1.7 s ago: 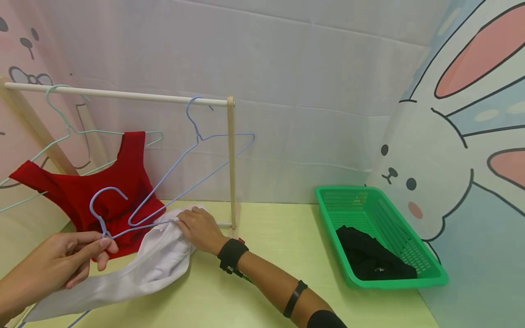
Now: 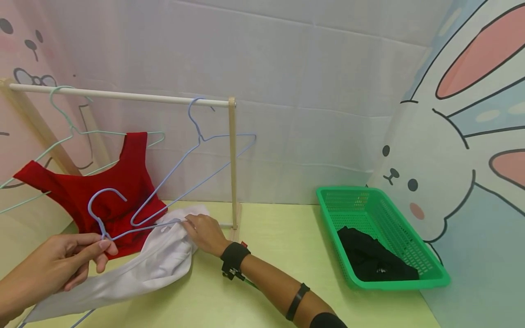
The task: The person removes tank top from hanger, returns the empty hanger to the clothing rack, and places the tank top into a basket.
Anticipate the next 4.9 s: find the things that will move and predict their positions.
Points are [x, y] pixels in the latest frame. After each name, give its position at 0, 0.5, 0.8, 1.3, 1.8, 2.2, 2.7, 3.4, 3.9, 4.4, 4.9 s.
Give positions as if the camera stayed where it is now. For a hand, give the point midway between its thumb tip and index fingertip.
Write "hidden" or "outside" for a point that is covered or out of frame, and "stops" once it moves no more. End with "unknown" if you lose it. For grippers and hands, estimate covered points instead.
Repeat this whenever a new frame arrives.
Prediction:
blue wire hanger: [111, 255] [111, 256] [111, 257] [112, 257] [112, 256] [116, 251] [117, 248] [118, 245] stops
left hand: [111, 250] [111, 251] [111, 253] [111, 254] [111, 252] [115, 247] [118, 241] [120, 238] [123, 237] stops
right hand: [183, 224] [187, 227] [188, 228] [189, 230] [187, 232] [187, 233] [182, 234] [164, 242] [143, 268] [130, 291] [123, 294]

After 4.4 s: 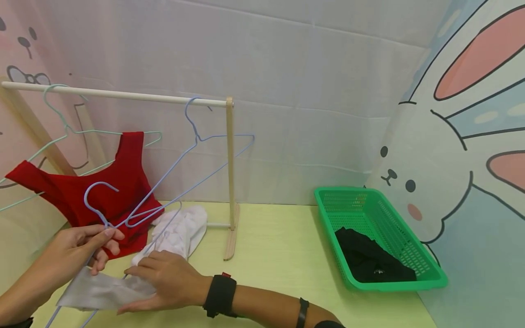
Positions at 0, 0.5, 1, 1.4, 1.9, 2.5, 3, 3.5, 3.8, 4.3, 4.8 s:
white tank top: [154, 266] [155, 264] [154, 264] [156, 264] [156, 264] [157, 265] [157, 268] [159, 269] [160, 268] [163, 268] [165, 268]
blue wire hanger: [115, 245] [115, 245] [114, 246] [116, 245] [115, 245] [116, 245] [117, 244] [117, 245] [117, 244] [109, 239] [108, 234]
left hand: [118, 237] [118, 237] [117, 238] [118, 238] [118, 238] [120, 237] [120, 238] [120, 236] [120, 236] [116, 232] [116, 224]
right hand: [125, 293] [118, 296] [114, 291] [117, 288] [115, 290] [107, 309] outside outside outside outside outside

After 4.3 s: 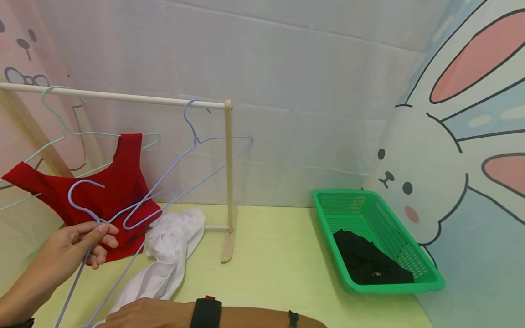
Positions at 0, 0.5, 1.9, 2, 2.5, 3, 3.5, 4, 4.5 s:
blue wire hanger: [107, 241] [105, 236] [103, 237] [103, 237] [105, 238] [104, 235] [103, 234] [107, 231] [112, 230]
left hand: [114, 234] [113, 225] [110, 227] [111, 228] [112, 229] [112, 227] [112, 226] [114, 224] [118, 224]
right hand: outside outside [147, 273] [151, 269] [154, 260] [145, 270] [149, 279] [151, 286] [149, 297]

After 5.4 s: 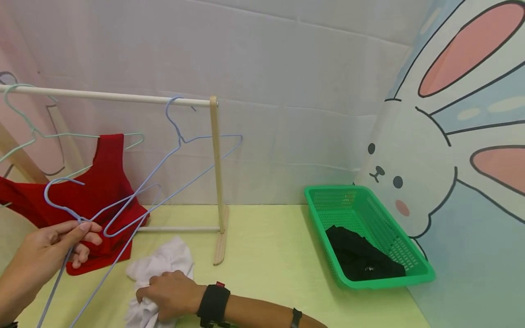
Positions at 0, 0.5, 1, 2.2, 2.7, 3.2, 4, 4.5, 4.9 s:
white tank top: [159, 284] [164, 287] [167, 285] [173, 284] [174, 284] [176, 283] [189, 277] [198, 271] [208, 265]
blue wire hanger: [89, 238] [86, 234] [84, 232] [81, 223] [80, 215] [78, 209] [83, 193] [86, 184] [89, 178]
left hand: [97, 230] [93, 226] [92, 224] [88, 213] [87, 206] [85, 199] [91, 183] [92, 174] [97, 167]
right hand: [150, 307] [158, 302] [161, 299] [170, 286] [172, 286] [177, 283] [193, 273] [203, 266] [211, 262]

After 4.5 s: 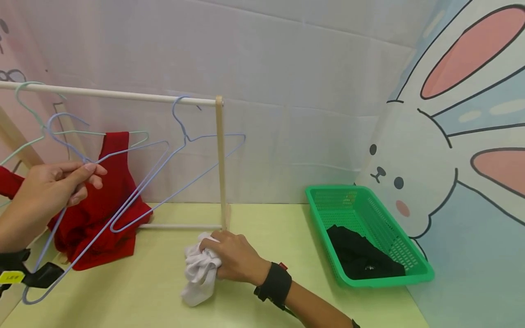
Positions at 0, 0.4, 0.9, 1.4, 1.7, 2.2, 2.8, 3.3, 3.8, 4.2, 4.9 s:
white tank top: [202, 268] [211, 262] [227, 255] [252, 248] [263, 243] [281, 236] [296, 228] [308, 222] [318, 215] [330, 205] [340, 200]
blue wire hanger: [94, 181] [97, 175] [101, 168] [101, 160] [106, 157] [111, 152] [119, 152] [122, 156] stops
left hand: [100, 171] [104, 165] [109, 156] [108, 150] [111, 146] [115, 140] [125, 140] [127, 143] [131, 148] stops
right hand: [206, 263] [214, 259] [230, 251] [257, 240] [268, 234] [287, 227] [303, 220] [316, 210] [329, 203] [339, 192] [347, 188]

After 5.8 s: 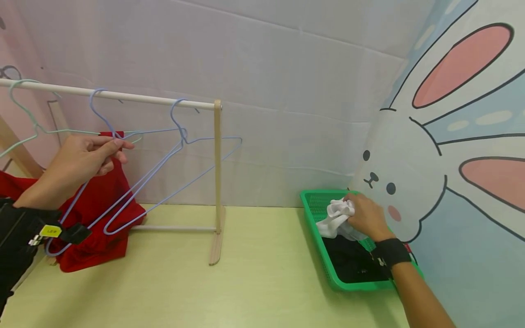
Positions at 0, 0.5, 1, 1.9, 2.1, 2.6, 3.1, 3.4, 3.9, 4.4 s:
white tank top: [340, 220] [340, 224] [341, 229] [338, 234] [339, 233] [340, 234] stops
left hand: [127, 147] [128, 147] [128, 147] [128, 148] [127, 148] [127, 155] [113, 163] [99, 169] [66, 172] [22, 133]
right hand: [345, 209] [345, 215] [341, 226] [338, 233] [339, 233] [340, 230] [329, 214] [298, 203] [248, 192] [220, 179]

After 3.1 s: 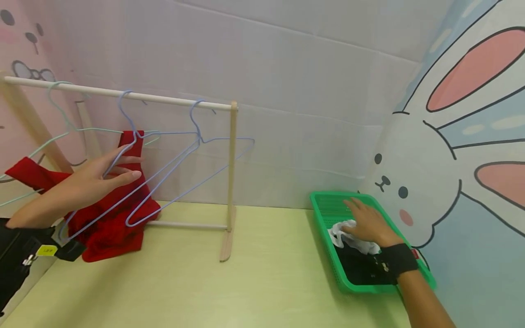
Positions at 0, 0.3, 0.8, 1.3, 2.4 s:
left hand: [134, 160] [123, 166] [93, 167] [57, 131] [79, 131]
right hand: [340, 216] [308, 204] [259, 191] [233, 178] [224, 182]

